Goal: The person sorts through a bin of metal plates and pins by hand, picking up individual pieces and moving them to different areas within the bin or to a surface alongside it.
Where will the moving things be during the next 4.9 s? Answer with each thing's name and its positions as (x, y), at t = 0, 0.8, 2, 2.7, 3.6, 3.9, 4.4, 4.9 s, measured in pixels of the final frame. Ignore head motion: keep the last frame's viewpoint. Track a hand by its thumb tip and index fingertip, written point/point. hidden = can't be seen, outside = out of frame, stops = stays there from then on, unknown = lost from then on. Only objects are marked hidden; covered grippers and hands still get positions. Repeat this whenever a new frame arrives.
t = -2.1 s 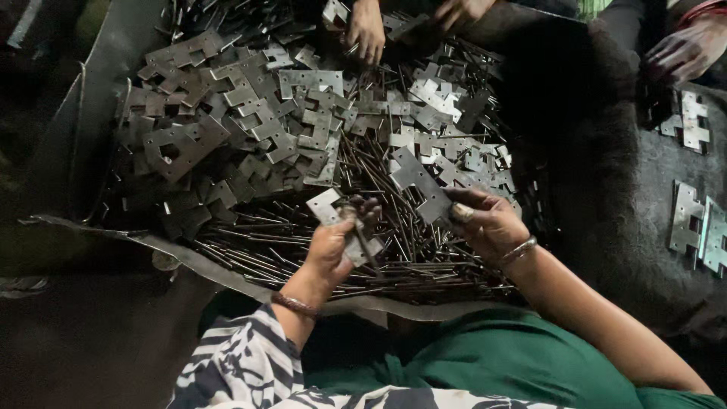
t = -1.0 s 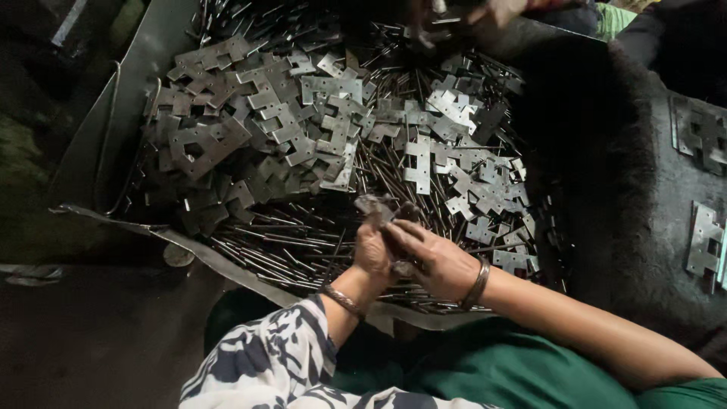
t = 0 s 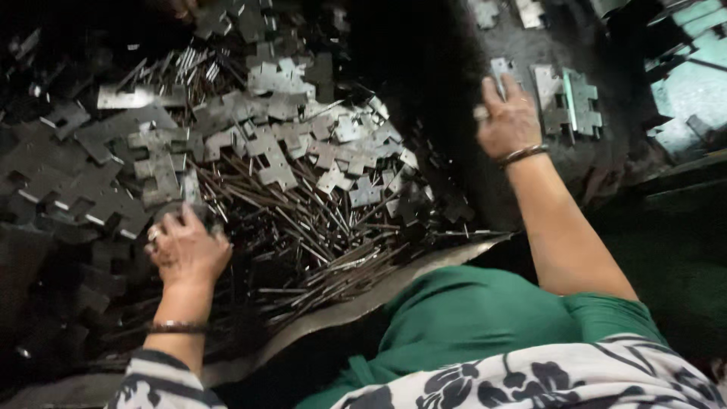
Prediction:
notched steel hinge plate: (503, 82) (502, 103) hidden hidden hidden hidden hidden hidden
notched steel hinge plate: (503, 82) (502, 103) hidden hidden hidden hidden hidden hidden
notched steel hinge plate: (182, 216) (230, 280) (290, 241) (510, 84) (497, 114) (497, 114) (497, 114) hidden
notched steel hinge plate: hidden (383, 201) (336, 193) (510, 84) (497, 114) (497, 114) (497, 114) hidden
notched steel hinge plate: (187, 185) (187, 185) (187, 185) (197, 208) (209, 213) (210, 206) (226, 244) (178, 285)
notched steel hinge plate: hidden hidden hidden hidden (392, 163) (370, 205) (365, 191) (363, 200)
steel hinge pin: hidden hidden hidden hidden (297, 223) (297, 221) (288, 246) hidden
left hand: (219, 233)/(183, 205) (258, 266)/(252, 251) (295, 214)/(306, 202) (204, 246)/(207, 219) (244, 254)/(238, 220) (255, 230)/(244, 203) (232, 238)/(235, 231) (172, 251)/(191, 239)
right hand: (485, 118)/(483, 91) (400, 185)/(393, 176) (359, 205)/(344, 178) (510, 119)/(522, 71) (412, 162)/(407, 148) (392, 195)/(385, 181) (406, 207)/(370, 185) (403, 204)/(368, 190)

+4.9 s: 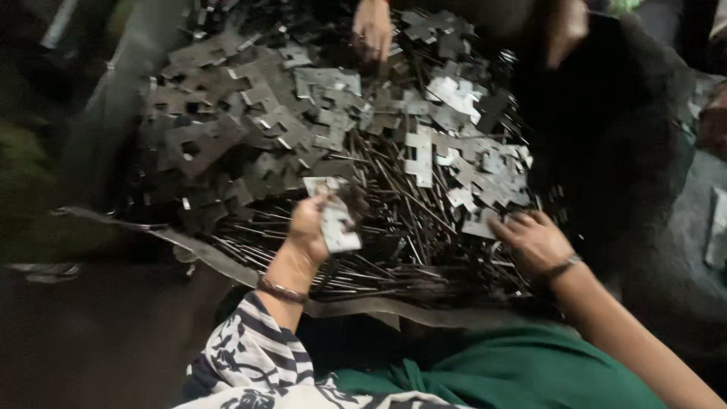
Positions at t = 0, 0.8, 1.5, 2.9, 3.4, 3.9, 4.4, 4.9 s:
notched steel hinge plate: (333, 212) (488, 202) (710, 175) hidden hidden hidden hidden hidden
notched steel hinge plate: (483, 224) (487, 202) (706, 175) hidden hidden hidden hidden hidden
notched steel hinge plate: hidden hidden (323, 181) (428, 192) (439, 190) (472, 205) (687, 184) (700, 214)
notched steel hinge plate: hidden hidden hidden (531, 217) (545, 196) (477, 200) (687, 184) (700, 214)
notched steel hinge plate: hidden hidden hidden hidden hidden (371, 236) (390, 239) (386, 240)
left hand: (328, 185)/(347, 184) (382, 206)/(370, 173) (300, 181)/(310, 166) (416, 202)/(426, 182) (435, 207)/(443, 192) (459, 232)/(454, 212) (362, 241)/(362, 207) (387, 247)/(389, 232)
right hand: (521, 245)/(493, 217) (505, 231)/(493, 205) (688, 213)/(720, 179) (557, 230)/(553, 212) (551, 226)/(548, 202) (487, 232)/(479, 201) (686, 208)/(704, 179) (541, 233)/(558, 204)

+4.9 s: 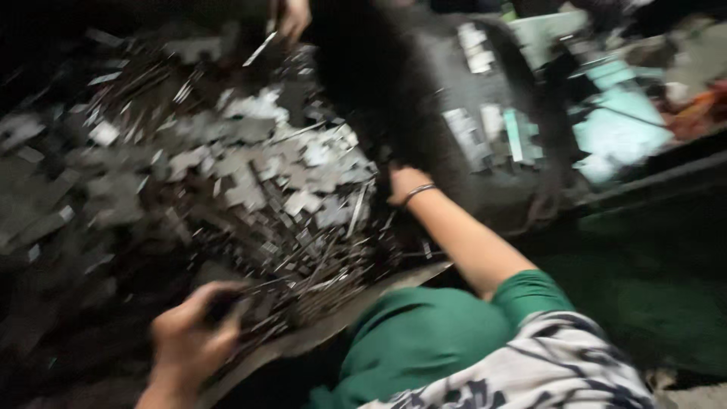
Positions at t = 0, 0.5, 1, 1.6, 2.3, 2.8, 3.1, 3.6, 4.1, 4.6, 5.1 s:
notched steel hinge plate: (224, 304) (216, 303) (128, 339) (166, 288) (231, 297) (277, 204) (382, 120) (469, 143) (469, 143) hidden hidden
notched steel hinge plate: hidden hidden (349, 188) (328, 183) (248, 280) (276, 204) (382, 120) (469, 143) (469, 143) hidden hidden
notched steel hinge plate: hidden hidden hidden hidden hidden hidden (196, 284) (142, 283) (188, 255) (170, 260) (223, 290)
notched steel hinge plate: hidden hidden hidden hidden hidden hidden hidden hidden (320, 229) (349, 215) (237, 292)
left hand: (239, 305)/(233, 288) (180, 349)/(176, 304) (178, 361)/(168, 310) (176, 280)/(181, 277) (212, 271)/(241, 251) (225, 258)/(208, 238) (212, 288)/(197, 269) (104, 274)/(120, 250) (227, 257)/(228, 233) (182, 230)/(189, 221) (211, 272)/(249, 259)
right hand: (393, 202)/(395, 169) (397, 178)/(399, 170) (379, 199)/(367, 181) (342, 194)/(332, 179) (287, 271)/(260, 280) (315, 214)/(290, 188) (407, 154)/(407, 114) (363, 189)/(350, 164) (336, 248)/(323, 234) (346, 196)/(343, 182) (257, 311)/(232, 276)

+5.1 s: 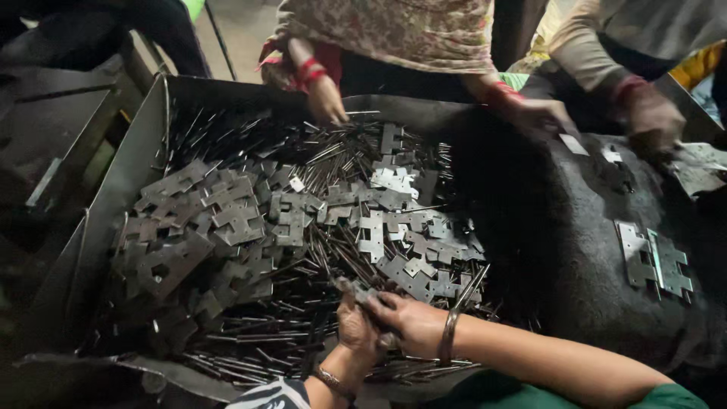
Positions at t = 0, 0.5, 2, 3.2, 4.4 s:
notched steel hinge plate: (363, 299) (441, 272) (632, 257) (632, 257) hidden
notched steel hinge plate: (373, 304) (441, 272) (632, 257) (632, 257) hidden
notched steel hinge plate: hidden hidden (352, 295) (288, 297) (286, 338)
left hand: (354, 284)/(383, 285) (317, 273)/(291, 239) (343, 322)/(338, 286) (285, 315)/(297, 280) (316, 338)/(318, 318)
right hand: (382, 327)/(370, 292) (462, 278)/(450, 261) (480, 284)/(465, 266) (472, 297)/(456, 280) (475, 310)/(459, 288)

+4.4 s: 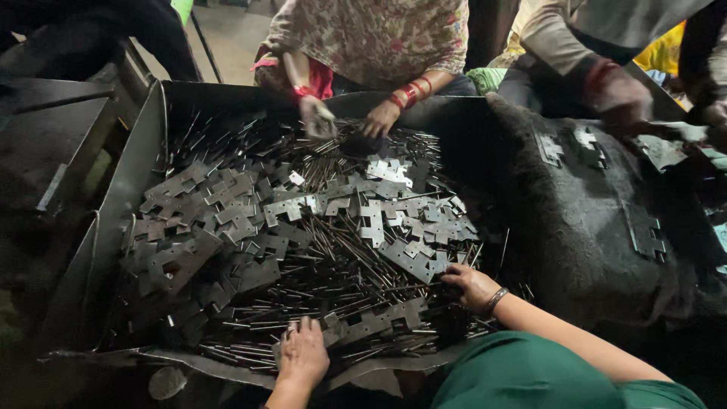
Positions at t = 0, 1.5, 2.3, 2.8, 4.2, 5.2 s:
notched steel hinge plate: (284, 344) (257, 316) (235, 310) (374, 323) (597, 233) (597, 233)
notched steel hinge plate: hidden hidden (439, 253) (382, 311) (597, 233) (597, 233)
left hand: (314, 341)/(313, 322) (247, 355)/(245, 320) (240, 325)/(241, 312) (363, 300)/(385, 288) (279, 282)/(262, 269) (319, 306)/(310, 287)
right hand: (460, 298)/(443, 279) (456, 312)/(446, 298) (446, 265)/(435, 250) (405, 312)/(397, 308) (517, 204)/(506, 195) (472, 188)/(450, 195)

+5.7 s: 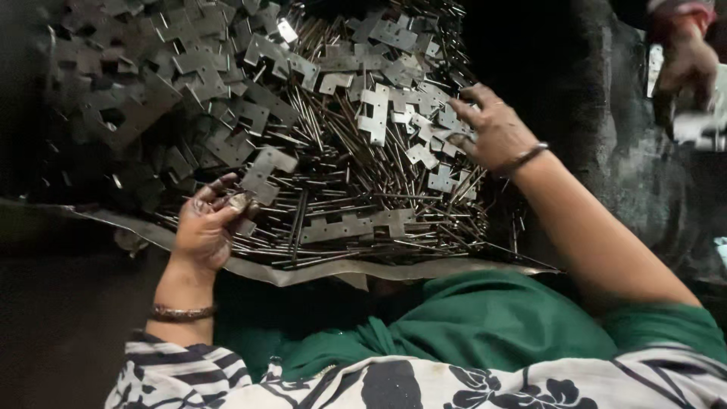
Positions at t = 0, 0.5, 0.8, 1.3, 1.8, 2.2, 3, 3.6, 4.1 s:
notched steel hinge plate: (261, 182) (296, 204) (309, 218) (266, 215) (333, 208) (333, 203) (436, 163) hidden hidden
notched steel hinge plate: hidden (426, 128) (459, 142) (451, 171) (396, 165) (341, 200) (436, 163) hidden hidden
notched steel hinge plate: hidden hidden hidden hidden hidden hidden hidden (190, 136) (153, 184)
left hand: (241, 198)/(236, 172) (293, 208)/(285, 186) (299, 239)/(293, 216) (286, 235)/(297, 219) (356, 202)/(356, 169) (351, 205)/(347, 165) (309, 149)/(264, 105) (186, 155)/(185, 166) (218, 187)/(223, 178)
right hand: (451, 141)/(442, 105) (437, 152)/(429, 135) (479, 142)/(475, 123) (479, 183)/(470, 164) (422, 181)/(412, 154) (419, 204)/(412, 200) (465, 187)/(450, 161) (629, 175)/(661, 154) (409, 227)/(399, 213)

